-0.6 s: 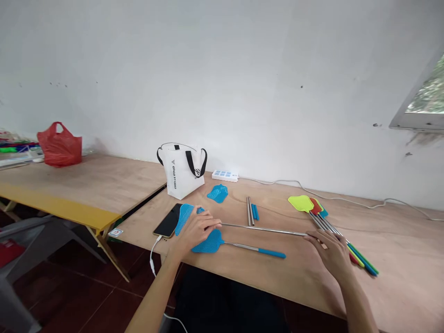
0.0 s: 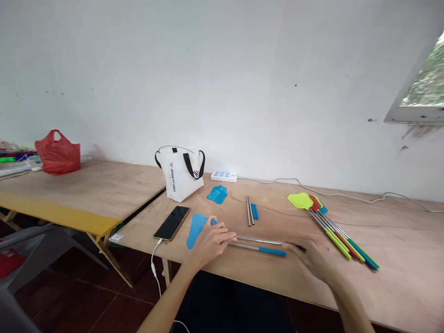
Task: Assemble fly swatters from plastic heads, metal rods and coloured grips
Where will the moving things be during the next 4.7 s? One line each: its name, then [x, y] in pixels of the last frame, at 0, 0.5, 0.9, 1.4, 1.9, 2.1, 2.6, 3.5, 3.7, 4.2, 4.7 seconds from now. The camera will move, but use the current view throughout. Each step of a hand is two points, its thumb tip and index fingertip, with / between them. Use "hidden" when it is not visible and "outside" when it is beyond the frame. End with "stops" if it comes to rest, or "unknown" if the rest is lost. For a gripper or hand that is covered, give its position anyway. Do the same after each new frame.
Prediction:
blue telescopic fly swatter: [246, 240] [242, 240] [250, 230] [241, 244] [240, 254] [240, 248] [241, 236] stops
blue telescopic fly swatter: [240, 245] [240, 245] [240, 245] [240, 245] [240, 245] [241, 241] [242, 230] stops
left hand: [234, 234]/[234, 238] [237, 237]/[236, 239] [218, 225]/[217, 229] [246, 243]/[242, 248] [235, 256]/[233, 252] [231, 246]/[234, 246] [231, 234]/[235, 235] [232, 235]/[234, 228] [223, 227]/[223, 218] [213, 223]/[214, 219] [213, 222]/[214, 217]
right hand: [285, 242]/[283, 246] [264, 242]/[262, 248] [297, 242]/[295, 234] [257, 244]/[256, 252] [253, 257]/[254, 258] [256, 251]/[253, 251] [267, 246]/[251, 235] [265, 243]/[257, 228] [270, 243]/[274, 225] [272, 243]/[273, 231] [270, 242]/[267, 236]

